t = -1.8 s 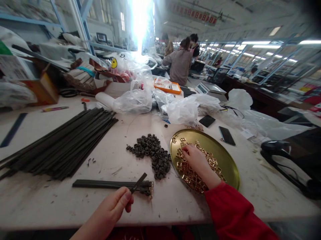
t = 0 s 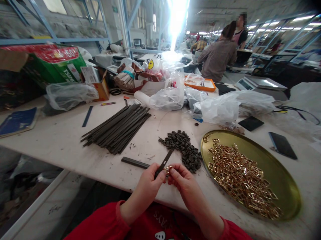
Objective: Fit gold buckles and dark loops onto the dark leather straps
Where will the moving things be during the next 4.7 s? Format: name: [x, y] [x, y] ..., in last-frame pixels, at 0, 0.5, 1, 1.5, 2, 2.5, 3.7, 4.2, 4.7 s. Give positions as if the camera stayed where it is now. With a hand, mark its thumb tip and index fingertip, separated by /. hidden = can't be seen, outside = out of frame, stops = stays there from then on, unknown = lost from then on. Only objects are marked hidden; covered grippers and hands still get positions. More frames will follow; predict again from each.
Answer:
dark leather strap: [159, 171] [163, 170] [159, 173] [159, 173] [160, 173] [161, 175] [165, 178] [165, 179] [167, 181]
gold buckle: [168, 170] [169, 171] [169, 172] [168, 172] [168, 171] [169, 171] [172, 176] stops
left hand: [167, 170]/[166, 177] [171, 173]/[168, 179] [169, 173]/[167, 176] [167, 172]/[165, 176] [167, 172]/[167, 176] [169, 175]/[168, 176] [172, 184]/[171, 187] [171, 183]/[172, 189] [173, 185]/[173, 187]
right hand: [172, 170]/[169, 170] [171, 171]/[169, 166] [172, 173]/[173, 165] [171, 173]/[172, 173] [171, 174]/[170, 176] [173, 176]/[170, 175] [175, 181]/[172, 183] [177, 185]/[171, 184] [177, 184]/[174, 186]

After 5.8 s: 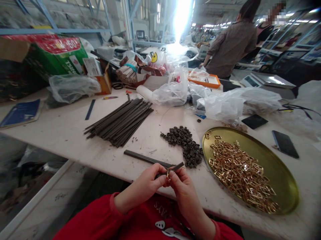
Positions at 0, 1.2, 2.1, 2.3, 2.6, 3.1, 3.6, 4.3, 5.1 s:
dark leather strap: [163, 174] [162, 179] [162, 179] [163, 178] [162, 179] [168, 178] [166, 166] [166, 161] [168, 168]
small dark loop: hidden hidden hidden hidden hidden hidden [185, 153] [176, 158] [173, 167]
left hand: [169, 176]/[168, 179] [165, 180]/[165, 185] [164, 181]/[168, 184] [166, 180]/[168, 184] [169, 179]/[168, 177] [170, 183]/[175, 167] [169, 167]/[169, 170] [170, 159]/[171, 163] [170, 169]/[171, 174]
right hand: [171, 172]/[169, 172] [169, 180]/[169, 181] [171, 179]/[170, 180] [170, 180]/[170, 181] [173, 183]/[167, 175] [174, 176]/[173, 170] [184, 158]/[183, 159] [177, 161]/[179, 159] [175, 167]/[176, 168]

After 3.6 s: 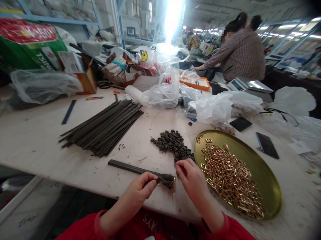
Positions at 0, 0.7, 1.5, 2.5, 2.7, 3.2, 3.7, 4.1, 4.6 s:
dark leather strap: [155, 180] [155, 175] [157, 183] [153, 197] [151, 199] [152, 200] [153, 202] [154, 204] [136, 185]
gold buckle: [159, 183] hidden hidden [160, 191] [159, 193] [169, 195] [171, 200] [169, 200] [170, 193]
small dark loop: [177, 162] [166, 171] [163, 179] [156, 197] [155, 199] [158, 198] [158, 204] [160, 200] [162, 189]
left hand: [158, 182]/[159, 184] [160, 173]/[162, 176] [159, 183]/[161, 189] [156, 192]/[157, 173] [157, 193]/[153, 178] [158, 207]/[160, 196] [157, 205]/[160, 191] [156, 203]/[155, 220] [152, 184]/[147, 184]
right hand: [175, 168]/[174, 169] [168, 176]/[169, 172] [166, 182]/[166, 181] [158, 196]/[152, 191] [158, 198]/[156, 189] [159, 198]/[161, 196] [162, 203]/[162, 207] [164, 202]/[156, 194] [159, 194]/[165, 194]

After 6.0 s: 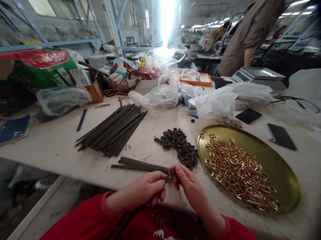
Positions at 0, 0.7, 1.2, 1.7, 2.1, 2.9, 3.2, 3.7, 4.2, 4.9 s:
dark leather strap: [155, 187] [146, 186] [144, 190] [145, 197] [146, 198] [139, 186] [141, 185] [145, 186] [156, 192] [156, 178]
small dark loop: hidden hidden [185, 163] [180, 175] [181, 176] [181, 176] [180, 177] [177, 177] [161, 191] hidden
left hand: [166, 184]/[170, 187] [157, 179]/[162, 178] [156, 181]/[162, 178] [158, 188]/[169, 185] [160, 188]/[169, 187] [161, 181]/[165, 177] [159, 183]/[163, 177] [160, 182]/[164, 179] [162, 191]/[165, 206] [158, 178]/[154, 190]
right hand: [179, 165]/[171, 170] [188, 171]/[185, 167] [186, 166]/[185, 163] [179, 175]/[176, 173] [180, 177]/[175, 169] [182, 175]/[176, 169] [182, 175]/[174, 170] [180, 175]/[173, 172] [171, 188]/[170, 184] [204, 167]/[202, 165]

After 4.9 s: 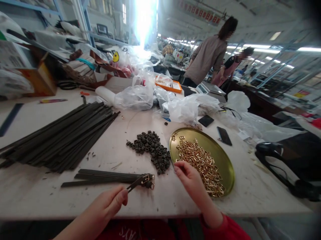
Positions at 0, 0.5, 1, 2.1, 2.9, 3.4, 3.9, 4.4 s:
dark leather strap: [125, 191] [133, 192] [130, 200] [131, 190] [127, 196] [127, 201] [128, 198] [127, 208]
gold buckle: hidden hidden [175, 161] [137, 189] [133, 193] [132, 202] [131, 197] [131, 207]
left hand: [128, 191]/[123, 206] [136, 193]/[133, 207] [132, 204]/[130, 217] [138, 192]/[138, 196] [131, 195]/[132, 200] [129, 201]/[130, 209] [132, 195]/[126, 210] [132, 206]/[128, 221]
right hand: [175, 169]/[173, 168] [178, 162]/[179, 162] [177, 162]/[177, 163] [138, 184]/[137, 188] [132, 196]/[135, 191] [133, 201]/[136, 198] [143, 198]/[137, 194] [132, 217]/[140, 211]

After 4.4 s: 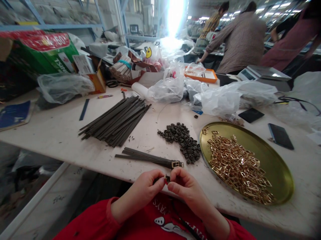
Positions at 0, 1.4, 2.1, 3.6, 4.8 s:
dark leather strap: [163, 179] [161, 180] [160, 179] [165, 180] [165, 160]
left hand: [167, 179]/[163, 189] [168, 181]/[165, 188] [163, 181]/[168, 180] [169, 184]/[177, 170] [166, 156]/[167, 163]
right hand: [169, 184]/[175, 183] [171, 180]/[172, 180] [170, 186]/[163, 174] [171, 177]/[169, 166] [172, 155]/[168, 158]

